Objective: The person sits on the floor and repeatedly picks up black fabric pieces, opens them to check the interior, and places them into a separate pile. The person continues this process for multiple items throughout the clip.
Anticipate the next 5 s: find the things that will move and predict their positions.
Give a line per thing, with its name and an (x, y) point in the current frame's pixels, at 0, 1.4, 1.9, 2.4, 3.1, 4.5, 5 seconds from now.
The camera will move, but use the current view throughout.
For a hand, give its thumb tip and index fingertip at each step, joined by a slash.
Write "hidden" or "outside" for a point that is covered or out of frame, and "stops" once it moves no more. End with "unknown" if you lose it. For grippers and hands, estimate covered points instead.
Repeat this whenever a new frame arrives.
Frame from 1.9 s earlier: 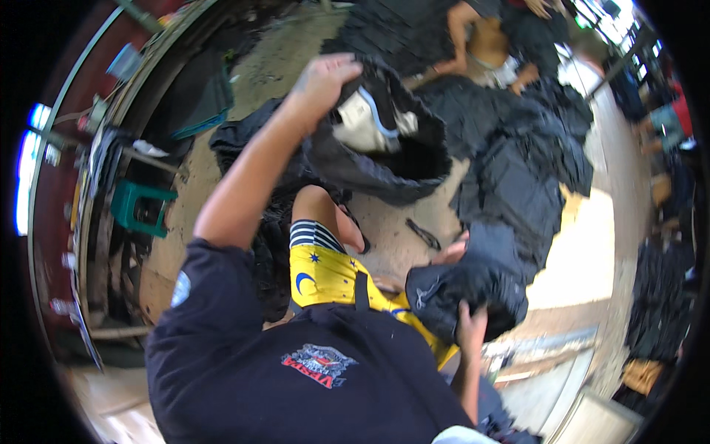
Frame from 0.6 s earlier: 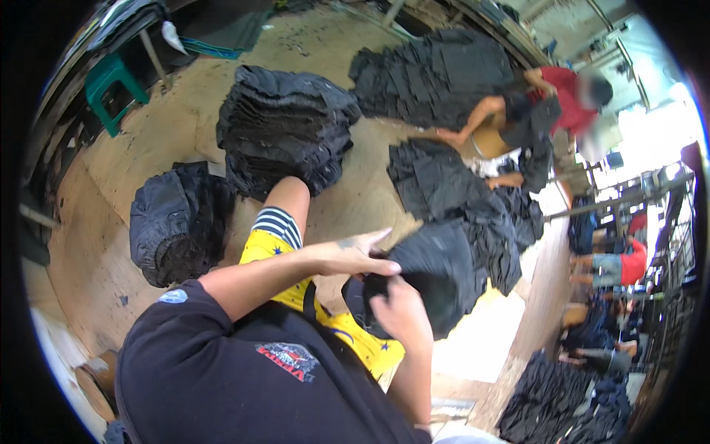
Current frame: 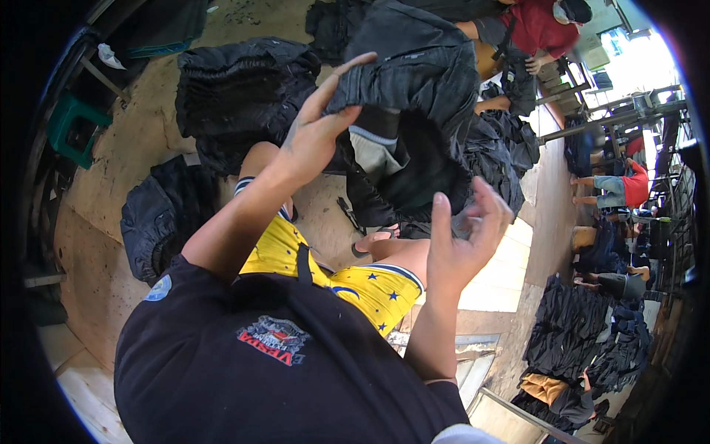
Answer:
black shorts: (408, 111) (407, 208) (408, 202) (235, 117) (193, 220) stops
stack of black shorts: hidden hidden hidden hidden (458, 219) (444, 206) (455, 208)
black shorts: hidden hidden hidden hidden hidden (469, 200) (484, 202)
left hand: (360, 107)/(373, 59) (366, 228)/(382, 195) (385, 209)/(378, 180) (144, 115)/(139, 98) (199, 226)/(201, 225) (446, 240)/(445, 232) (447, 237)/(446, 231)
right hand: (446, 200)/(478, 177) (453, 216)/(486, 197) (432, 224)/(468, 200) (369, 215)/(358, 194) (341, 231)/(343, 231) (463, 227)/(442, 228) (468, 214)/(462, 211)

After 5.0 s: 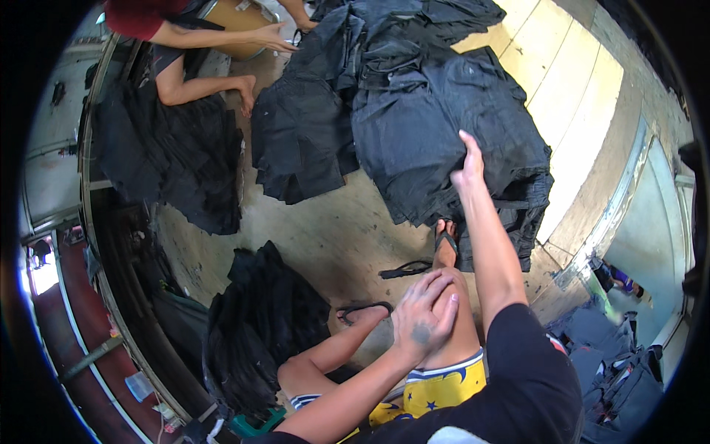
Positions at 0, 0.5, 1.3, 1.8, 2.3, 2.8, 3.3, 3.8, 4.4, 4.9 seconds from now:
stack of black shorts: (444, 144) (434, 272) (450, 405) (427, 433) (420, 430) stops
black shorts: (444, 124) (397, 332) outside outside hidden outside (331, 419) outside stops
black shorts: hidden hidden hidden hidden (407, 433) (407, 433) (407, 433) (433, 360) outside outside
left hand: (454, 296)/(449, 276) (476, 320)/(458, 290) (393, 381)/(393, 338) (316, 349)/(348, 327) outside/(345, 435) outside (354, 418)/(355, 419) outside outside/(379, 441) unknown
right hand: (462, 132)/(456, 129) (486, 249)/(463, 208) outside outside outside (336, 414)/(331, 402) (440, 413)/(438, 394) (540, 377)/(559, 368) outside (440, 392)/(445, 373)

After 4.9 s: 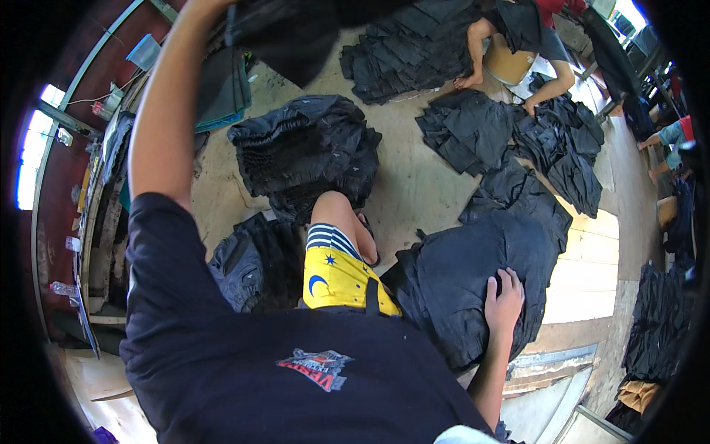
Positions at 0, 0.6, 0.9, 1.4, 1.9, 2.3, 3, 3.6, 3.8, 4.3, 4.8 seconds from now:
black shorts: (291, 31) (301, 132) (300, 148) (291, 149) (301, 149) (301, 149) (301, 149) hidden hidden hidden hidden
black shorts: (477, 277) (477, 277) (477, 277) (477, 277) (473, 289) (484, 273) (279, 22) (318, 147) (340, 162) stops
black shorts: hidden hidden hidden hidden hidden hidden (501, 288) (501, 288) (501, 288) (492, 283) (519, 288)
left hand: outside (304, 121)/(294, 116) (300, 156)/(291, 143) (278, 160)/(271, 150) (413, 201)/(416, 187) (503, 332)/(530, 303) (242, 6)/outside (278, 167)/(280, 138) (354, 170)/(357, 148) (486, 344)/(498, 331) (502, 277)/(500, 283)
right hand: (495, 280)/(503, 272) (493, 279)/(501, 271) (494, 282)/(502, 274) (507, 287)/(513, 278) (531, 323)/(535, 331) (545, 316)/(542, 318) unknown

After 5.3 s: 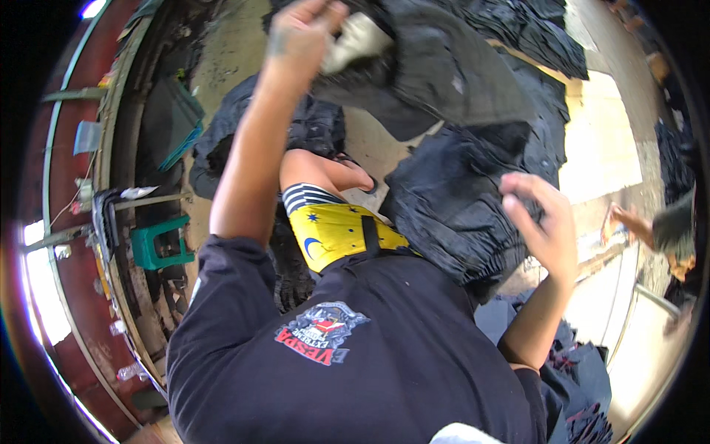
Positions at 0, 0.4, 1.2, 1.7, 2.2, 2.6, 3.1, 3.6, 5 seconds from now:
black shorts: (416, 67) (208, 65) (247, 125) (247, 125) (247, 125) (247, 125) (247, 125) hidden hidden
black shorts: (460, 194) (460, 194) (481, 171) (492, 170) (474, 153) (401, 146) (145, 74) (262, 118) (262, 118)
black shorts: hidden hidden hidden hidden hidden hidden (476, 175) (479, 190) (306, 33)
left hand: (342, 13)/(348, 7) (155, 107)/(159, 94) (502, 237)/(495, 186) (469, 169)/(480, 175) (446, 148)/(458, 149) (395, 111)/(402, 99) (108, 105)/(107, 81) (228, 145)/(223, 120) outside
right hand: (512, 217)/(514, 196) (496, 191)/(501, 172) (547, 176)/(564, 175) (488, 184)/(509, 166) (483, 202)/(505, 160) (420, 217)/(420, 160) (544, 181)/(551, 161) (542, 205)/(558, 212) (533, 183)/(547, 172)

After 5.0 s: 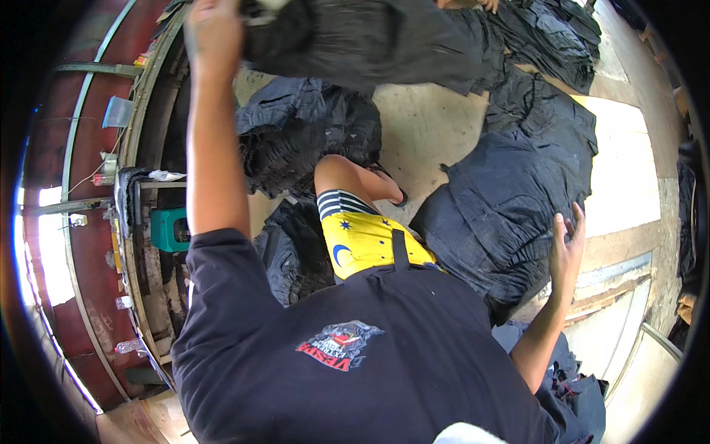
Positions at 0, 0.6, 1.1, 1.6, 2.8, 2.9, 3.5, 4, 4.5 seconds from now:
black shorts: (361, 42) (278, 115) (284, 119) (284, 119) (284, 119) (284, 119) (284, 119) hidden hidden
black shorts: (508, 205) (506, 215) (519, 196) (535, 188) (522, 181) (514, 155) (227, 30) (333, 121) (333, 121)
black shorts: hidden hidden hidden hidden hidden hidden (500, 209) (502, 221) (521, 193)
left hand: outside (224, 164)/(217, 155) (524, 232)/(528, 204) (487, 185)/(507, 180) (503, 208)/(508, 139) (491, 172)/(485, 140) (180, 75)/(181, 48) (270, 122)/(245, 100) (508, 239)/(510, 224)
right hand: (561, 214)/(575, 204) (567, 226)/(577, 224) (544, 238)/(560, 230) (566, 223)/(592, 218) (545, 185)/(567, 159) (526, 180)/(551, 146) (565, 207)/(567, 196) (547, 237)/(546, 261) (511, 201)/(506, 208)

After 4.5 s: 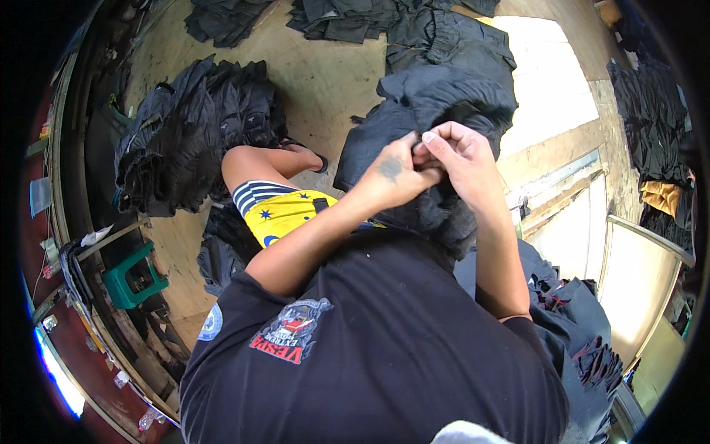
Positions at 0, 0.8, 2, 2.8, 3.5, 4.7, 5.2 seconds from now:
black shorts: (438, 122) (159, 55) (170, 132) stops
black shorts: hidden (424, 157) (424, 157) (437, 142) (456, 131) (434, 102) hidden
left hand: (437, 174)/(434, 157) (81, 59)/(82, 48) (137, 132)/(124, 137) (414, 135)/(408, 118) (399, 130)/(412, 107) (428, 136)/(412, 82) unknown
right hand: (427, 134)/(424, 142) (452, 136)/(443, 125) (497, 168)/(506, 173) (468, 132)/(466, 122) (464, 129)/(462, 116) (373, 198)/(381, 130) (410, 158)/(408, 127)

